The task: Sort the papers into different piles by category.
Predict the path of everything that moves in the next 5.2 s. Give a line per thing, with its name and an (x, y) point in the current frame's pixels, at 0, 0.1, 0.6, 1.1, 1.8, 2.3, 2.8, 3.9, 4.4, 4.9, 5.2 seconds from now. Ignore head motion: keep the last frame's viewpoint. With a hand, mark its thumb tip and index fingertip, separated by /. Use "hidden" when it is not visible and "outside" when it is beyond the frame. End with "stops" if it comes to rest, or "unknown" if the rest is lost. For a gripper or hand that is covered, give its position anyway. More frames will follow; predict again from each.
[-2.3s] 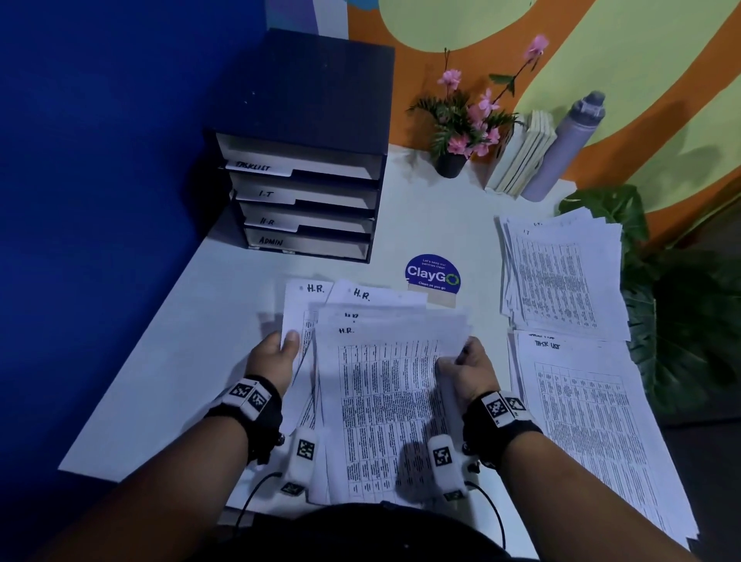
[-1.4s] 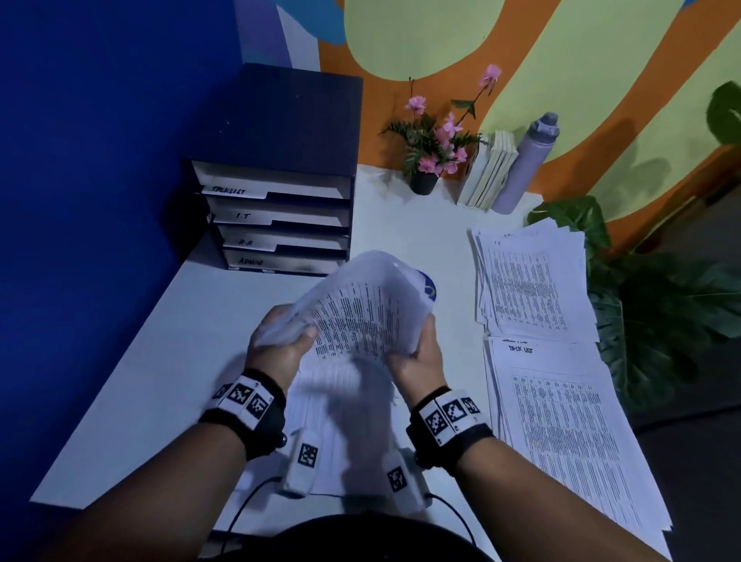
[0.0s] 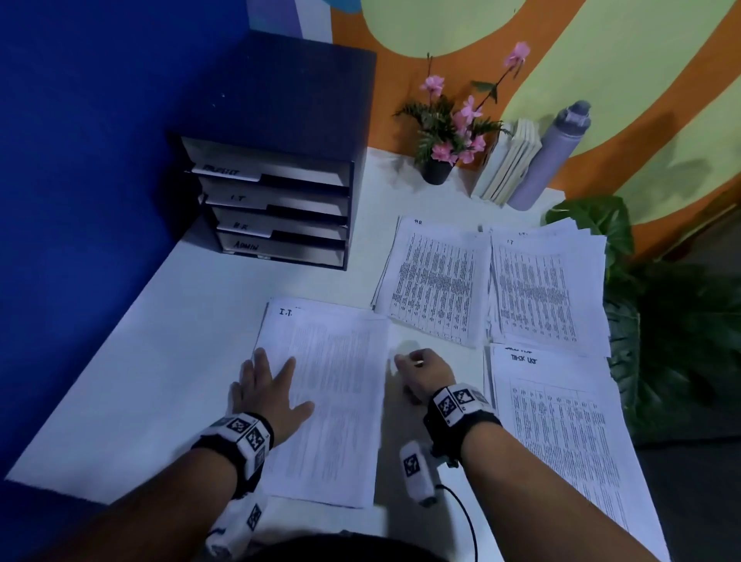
papers marked I.T.: (324, 396) (324, 396) (343, 396) (357, 400) (355, 403) (353, 400) (354, 399) (348, 410) (355, 332) (342, 313) (346, 272)
left hand: (312, 400)/(290, 356) (312, 400)/(295, 358) (287, 369)/(280, 349) (274, 373)/(270, 359) (272, 355)/(278, 327) (293, 361)/(277, 365) (282, 361)/(275, 334) (274, 356)/(284, 350) (290, 295)/(290, 293) (283, 320)/(282, 293) (295, 293)/(290, 273)
right hand: (394, 355)/(407, 360) (380, 373)/(395, 373) (407, 376)/(418, 382) (423, 385)/(419, 387) (420, 386)/(418, 369) (411, 383)/(411, 378) (416, 383)/(418, 364) (413, 383)/(411, 363) (429, 317)/(437, 306) (404, 367)/(406, 336) (403, 351)/(420, 349)

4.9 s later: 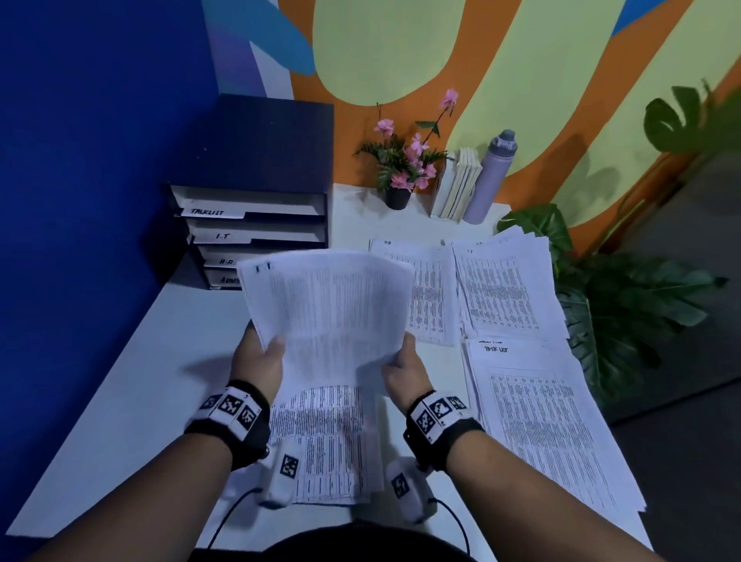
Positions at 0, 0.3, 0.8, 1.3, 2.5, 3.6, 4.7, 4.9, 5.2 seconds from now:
papers marked I.T.: (330, 324) (328, 288) (506, 283) stops
papers marked Task List: (324, 435) (324, 435) (324, 435) (324, 435) (350, 397) (365, 385) (543, 411) stops
papers marked H.R.: hidden hidden hidden hidden hidden (280, 355) (348, 402) (359, 399) (360, 414)
left hand: (279, 334)/(275, 310) (287, 308)/(281, 292) (327, 366)/(299, 338) (323, 411)/(292, 375) (266, 385)/(259, 367) (277, 355)/(280, 351) (299, 382)/(303, 367) (309, 387)/(317, 365) (280, 408)/(254, 368)
right hand: (392, 364)/(390, 337) (389, 350)/(403, 348) (526, 310)/(517, 329) (469, 335)/(471, 325) (401, 374)/(400, 383) (413, 371)/(422, 346) (470, 364)/(476, 347) (400, 381)/(413, 377) (410, 399)/(413, 398)

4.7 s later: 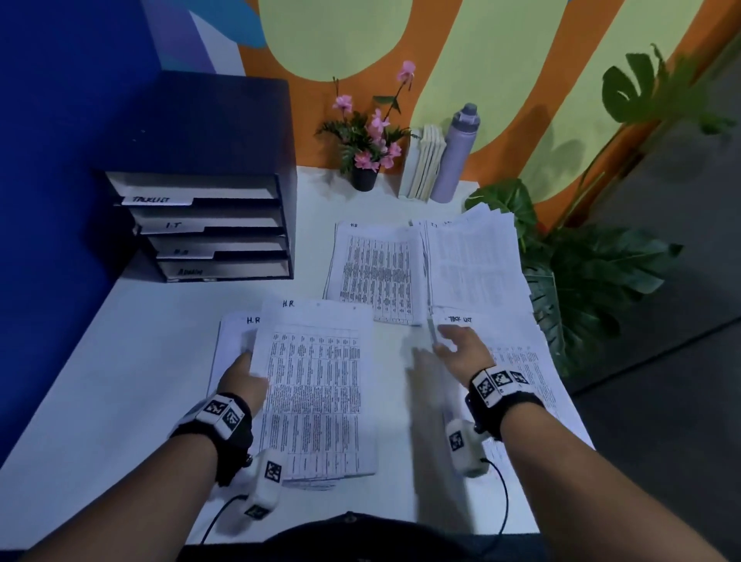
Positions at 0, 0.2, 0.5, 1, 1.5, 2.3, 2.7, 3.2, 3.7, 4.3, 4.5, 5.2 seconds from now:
papers marked H.R.: (315, 388) (325, 385) (329, 400) (314, 391) (327, 390) (327, 404) (319, 407) (327, 397) (322, 418) (330, 404) (329, 416) (290, 291)
papers marked ADMIN: hidden hidden hidden hidden hidden hidden hidden hidden hidden (237, 342) (269, 314) (279, 413)
left hand: (262, 372)/(267, 357) (273, 377)/(280, 353) (244, 399)/(216, 361) (204, 379)/(207, 381) (225, 371)/(228, 372) (215, 384)/(208, 376) (200, 371)/(203, 367) (223, 368)/(217, 368) (226, 373)/(221, 361) (215, 366)/(217, 365) (225, 369)/(220, 362) (240, 290)/(216, 276)
right hand: (435, 343)/(442, 326) (366, 364)/(380, 359) (378, 381)/(381, 380) (357, 370)/(361, 375) (384, 372)/(381, 372) (380, 375)/(377, 374) (367, 374)/(358, 364) (377, 365)/(373, 361) (371, 373)/(367, 361) (379, 373)/(366, 357) (375, 374)/(369, 362) (343, 312)/(349, 281)

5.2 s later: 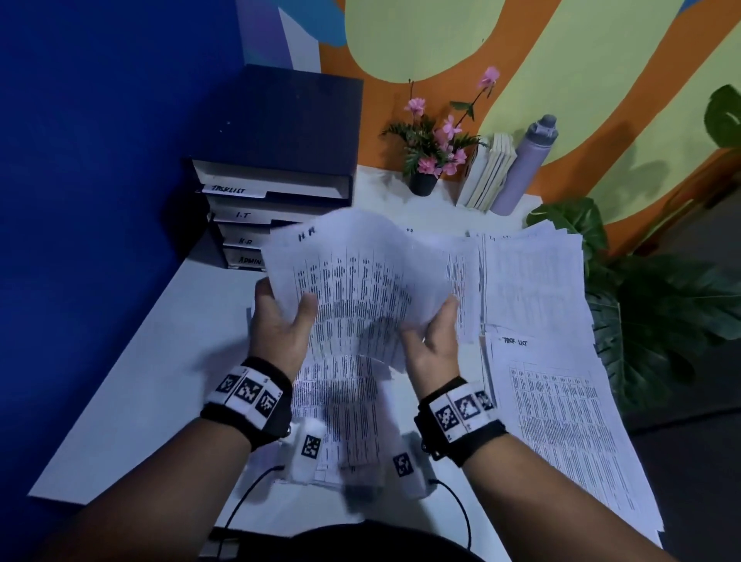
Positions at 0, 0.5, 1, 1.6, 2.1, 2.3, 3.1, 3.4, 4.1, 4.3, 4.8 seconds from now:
papers marked H.R.: (357, 295) (352, 302) (441, 271) (432, 279) stops
papers marked ADMIN: (336, 417) (336, 417) (336, 417) (303, 386) (260, 388) (278, 383) (327, 399) (319, 411) (315, 399) (324, 405) (335, 422)
left hand: (312, 291)/(290, 274) (303, 317)/(292, 299) (296, 373)/(280, 347) (261, 385)/(241, 341) (225, 384)/(231, 358) (244, 381)/(241, 374) (246, 395)/(219, 360) (227, 378)/(215, 365) (247, 363)/(248, 362) (252, 368)/(246, 359) (236, 379)/(230, 369)
right hand: (407, 323)/(419, 293) (419, 340)/(420, 344) (485, 295)/(489, 296) (373, 373)/(373, 375) (341, 374)/(346, 368) (358, 368)/(371, 353) (396, 379)/(397, 376) (384, 383)/(383, 384) (381, 369)/(378, 373) (390, 368)/(392, 365) (394, 380)/(390, 373)

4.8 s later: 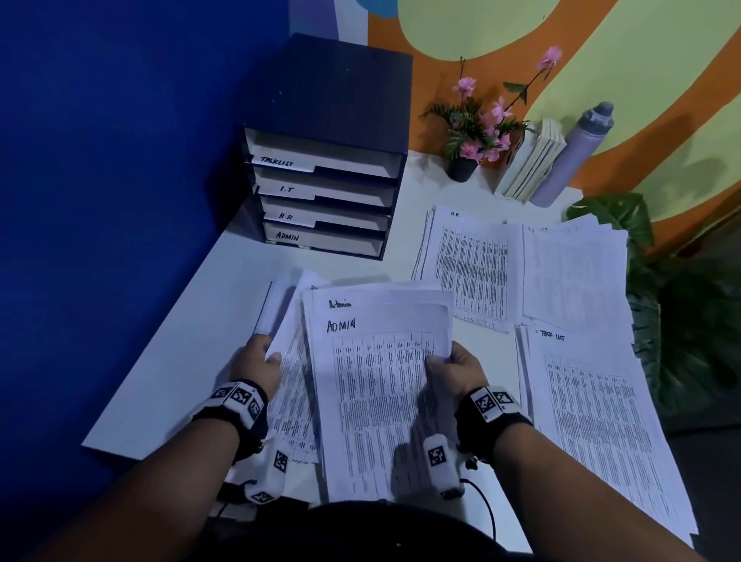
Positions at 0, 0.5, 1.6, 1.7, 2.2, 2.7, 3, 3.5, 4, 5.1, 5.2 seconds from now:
papers marked ADMIN: (382, 400) (373, 387) (373, 401) (375, 403) (399, 388) (479, 417) (488, 366) stops
single sheet marked H.R.: hidden hidden hidden hidden (319, 294) (415, 270) (488, 248) (456, 299) (494, 257) (481, 262) (481, 262)
thin bunch of papers marked H.R.: hidden hidden hidden hidden hidden hidden (340, 359) (340, 359) (340, 359) (369, 368) (364, 373)
left hand: (276, 351)/(269, 342) (295, 343)/(287, 336) (290, 340)/(291, 325) (290, 345)/(296, 339) (324, 333)/(319, 336) (369, 281)/(395, 274) (418, 255)/(438, 251) (381, 319)/(374, 282) (336, 363)/(322, 336) (290, 361)/(264, 341) (289, 366)/(261, 340)
right hand: (432, 364)/(428, 357) (422, 349)/(420, 339) (432, 354)/(435, 351) (435, 354)/(440, 351) (445, 351)/(455, 333) (511, 383)/(517, 356) (488, 331)/(515, 301) (520, 345)/(524, 327) (517, 300)/(515, 284) (403, 361)/(412, 365) (399, 365)/(410, 364)

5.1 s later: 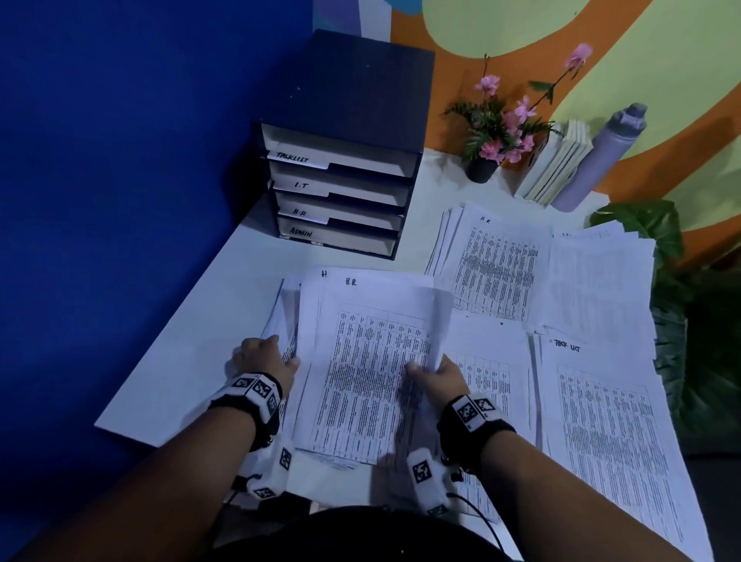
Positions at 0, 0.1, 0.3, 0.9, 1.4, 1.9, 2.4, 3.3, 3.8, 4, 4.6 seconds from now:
thin bunch of papers marked H.R.: (370, 369) (366, 373) (375, 381) (370, 363) (379, 375) (359, 313) (491, 292) (456, 240) stops
sheet marked ADMIN: hidden hidden hidden (325, 372) (325, 372) (325, 372) (325, 372) (325, 372) (335, 380) (355, 372) (369, 381)
left hand: (296, 356)/(272, 335) (295, 361)/(269, 333) (285, 365)/(253, 339) (308, 344)/(310, 345) (278, 366)/(256, 338) (310, 304)/(309, 299) (303, 364)/(274, 327) (304, 365)/(269, 321) (285, 345)/(281, 342) (302, 339)/(303, 339) (271, 344)/(261, 333)
right hand: (408, 363)/(418, 368) (404, 366)/(416, 367) (420, 368)/(426, 363) (414, 359)/(422, 353) (424, 371)/(426, 367) (411, 335)/(415, 331) (527, 334)/(534, 316) (479, 305)/(478, 299) (411, 336)/(419, 328) (406, 347)/(415, 353) (428, 369)/(435, 376)

